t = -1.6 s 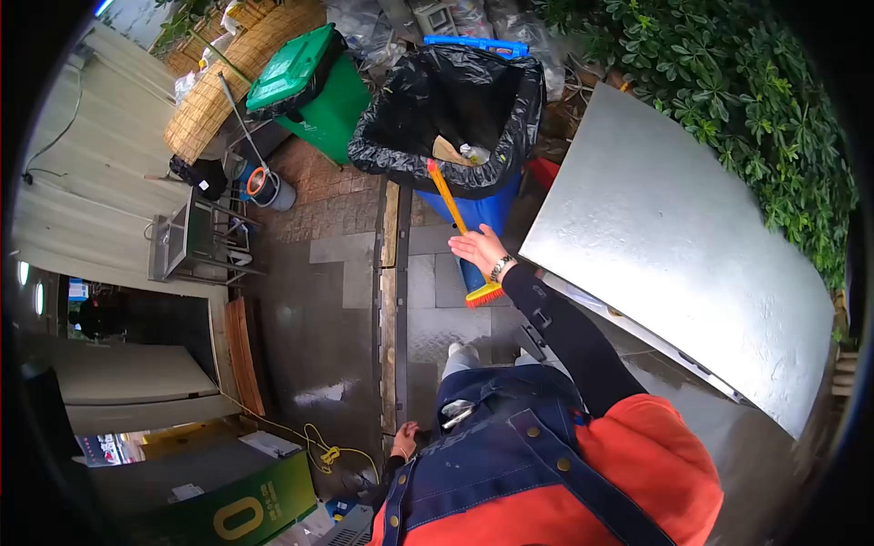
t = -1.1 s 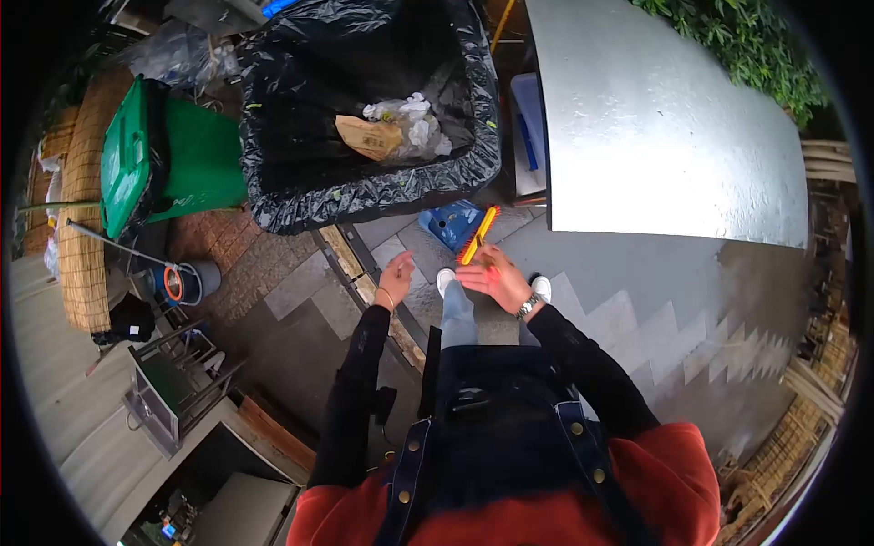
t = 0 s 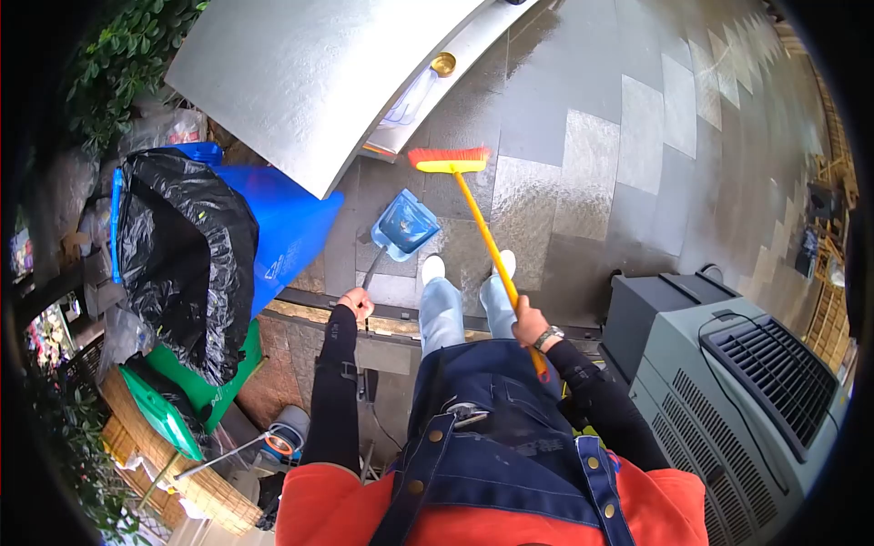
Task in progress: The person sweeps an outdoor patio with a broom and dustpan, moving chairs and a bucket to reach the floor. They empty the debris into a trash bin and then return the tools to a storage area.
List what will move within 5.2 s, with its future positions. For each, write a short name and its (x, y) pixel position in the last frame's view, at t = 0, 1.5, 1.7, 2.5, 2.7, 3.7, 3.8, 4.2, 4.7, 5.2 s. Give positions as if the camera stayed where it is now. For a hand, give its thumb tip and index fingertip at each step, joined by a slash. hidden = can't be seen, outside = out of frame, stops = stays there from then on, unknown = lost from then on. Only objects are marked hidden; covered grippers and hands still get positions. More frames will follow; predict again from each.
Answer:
yellow broom with red bristles: (489, 243) (753, 278) (769, 264) (811, 267) (812, 274) (797, 348) (793, 353) (782, 381) (754, 428) (737, 455)
blue long-handled dustpan: (403, 227) (757, 128) (776, 122) (836, 207) (834, 216) (822, 336) (817, 345) (796, 394) (773, 433) (753, 451)
left hand: (367, 294)/(364, 295) (668, 134)/(668, 134) (711, 109)/(712, 108) (819, 171)/(820, 168) (821, 183)/(821, 179) (823, 304)/(825, 301) (819, 314)/(821, 312) (799, 368)/(800, 367) (779, 409)/(780, 408) (757, 434)/(758, 433)
right hand: (517, 322)/(521, 308) (735, 301)/(733, 315) (751, 283)/(750, 290) (806, 265)/(805, 271) (808, 271)/(807, 275) (805, 329)/(801, 331) (801, 334)/(798, 336) (795, 361)/(793, 363) (765, 415)/(762, 416) (743, 450)/(741, 450)

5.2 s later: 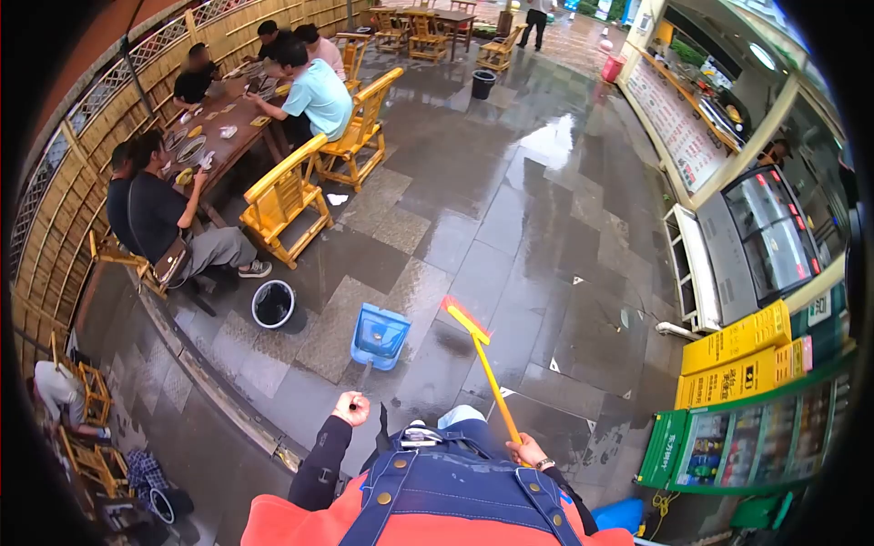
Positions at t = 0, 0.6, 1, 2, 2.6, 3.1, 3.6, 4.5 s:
yellow broom with red bristles: (493, 386) (439, 189) (372, 137) (399, 164) (468, 135) (523, 136) (523, 100) (548, 67)
blue long-handled dustpan: (378, 339) (374, 206) (362, 187) (355, 193) (400, 153) (450, 98) (461, 72) (518, 51)
left hand: (359, 393)/(352, 399) (369, 251)/(365, 255) (370, 215)/(366, 216) (359, 203)/(358, 204) (391, 178)/(389, 178) (430, 111)/(430, 111) (447, 82)/(445, 82) (500, 52)/(499, 51)
right hand: (507, 446)/(512, 444) (466, 211)/(469, 212) (394, 147)/(397, 148) (432, 154)/(428, 159) (485, 147)/(485, 149) (519, 148)/(523, 149) (516, 106)/(519, 105) (541, 70)/(543, 71)

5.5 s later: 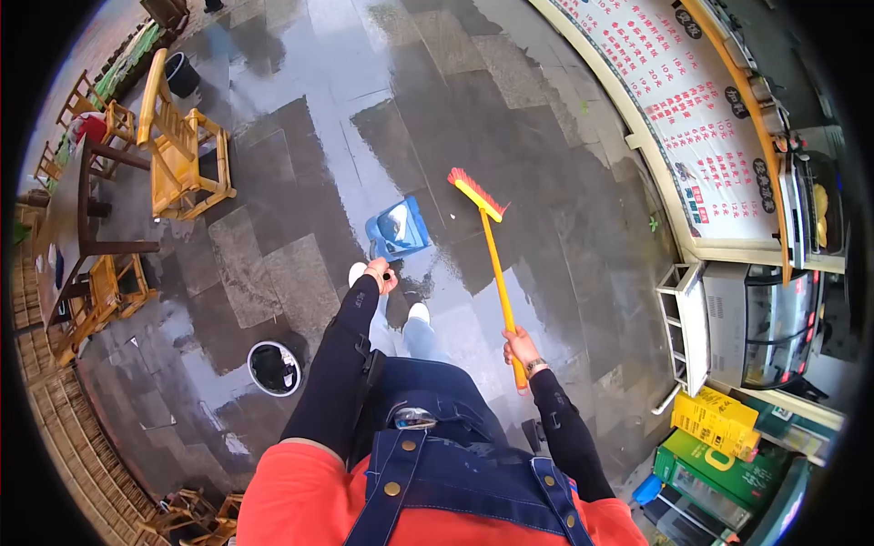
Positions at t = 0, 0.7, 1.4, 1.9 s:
yellow broom with red bristles: (498, 277) (442, 250) (492, 149) (499, 148)
blue long-handled dustpan: (397, 229) (396, 192) (418, 97) (449, 53)
left hand: (386, 264)/(386, 265) (423, 221)/(424, 222) (375, 139)/(368, 140) (394, 69)/(390, 67)
right hand: (504, 333)/(508, 333) (445, 330)/(447, 326) (485, 216)/(490, 211) (480, 175)/(480, 182)

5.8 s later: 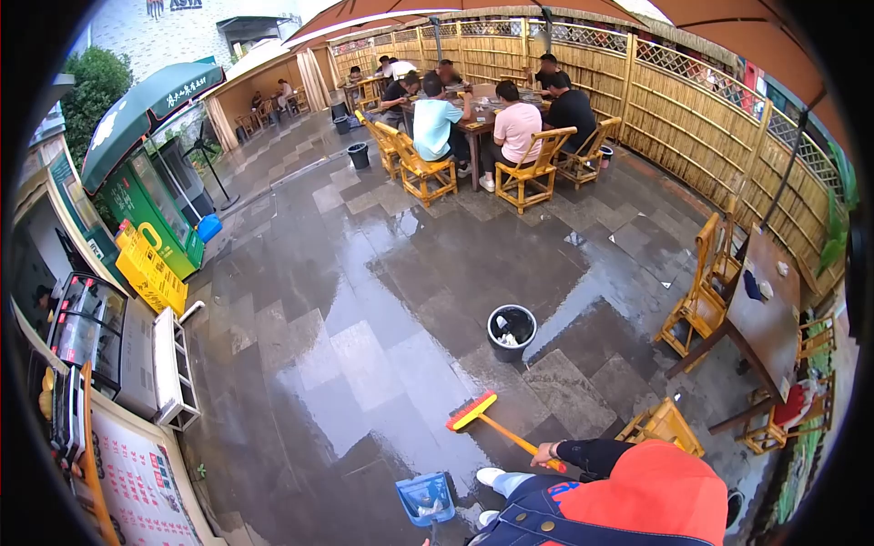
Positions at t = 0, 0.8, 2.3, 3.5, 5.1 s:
yellow broom with red bristles: (508, 434) (505, 434) (472, 505) (470, 506) hidden
blue long-handled dustpan: (426, 500) (417, 498) outside outside hidden
left hand: (428, 545)/outside (436, 544)/outside (444, 545)/outside outside unknown
right hand: (531, 467)/(540, 466) (531, 462)/(539, 460) (529, 484)/(521, 480) (534, 492)/(524, 485) unknown

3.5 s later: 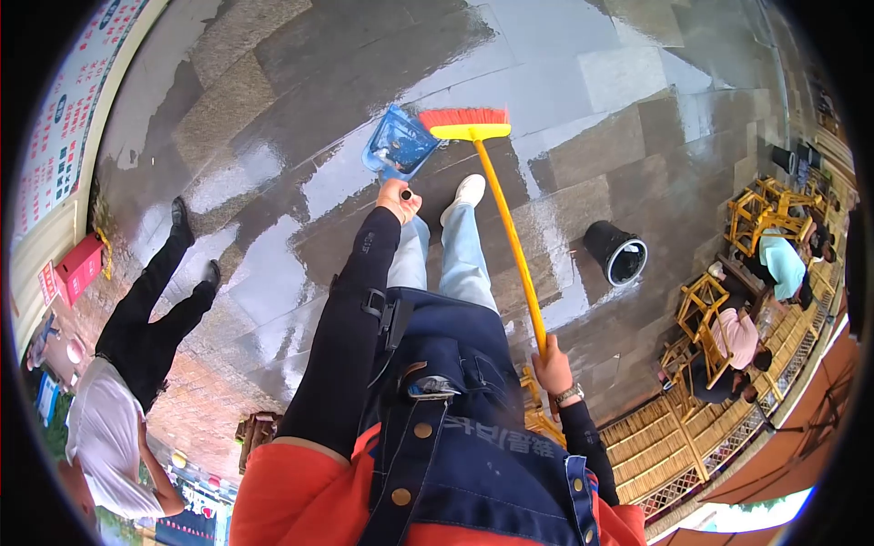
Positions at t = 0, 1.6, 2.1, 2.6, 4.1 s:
yellow broom with red bristles: (512, 239) hidden hidden hidden (506, 130)
blue long-handled dustpan: (399, 145) hidden hidden hidden (246, 167)

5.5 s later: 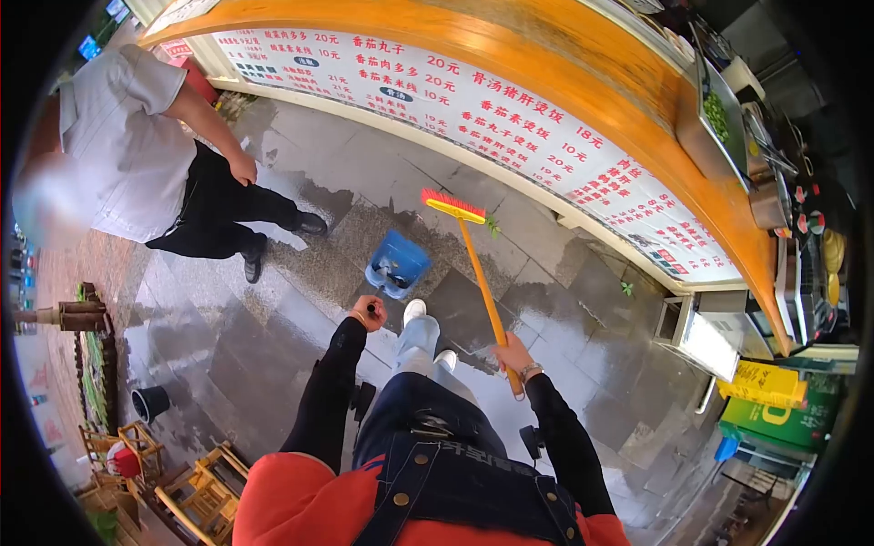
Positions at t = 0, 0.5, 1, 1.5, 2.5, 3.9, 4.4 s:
yellow broom with red bristles: (482, 283) (424, 247) (429, 243) (425, 253) (290, 175) (245, 171) (211, 166)
blue long-handled dustpan: (396, 265) (368, 230) (364, 234) (363, 239) (232, 214) (202, 209) (196, 232)
left hand: (380, 299)/(371, 305) (388, 237)/(386, 238) (386, 242)/(385, 242) (382, 245)/(381, 247) (251, 243)/(248, 250) (215, 204)/(214, 205) (217, 244)/(216, 249)
right hand: (493, 349)/(500, 344) (452, 296)/(457, 288) (468, 300)/(470, 292) (479, 309)/(480, 301) (327, 203)/(330, 196) (269, 158)/(271, 155) (237, 140)/(237, 140)

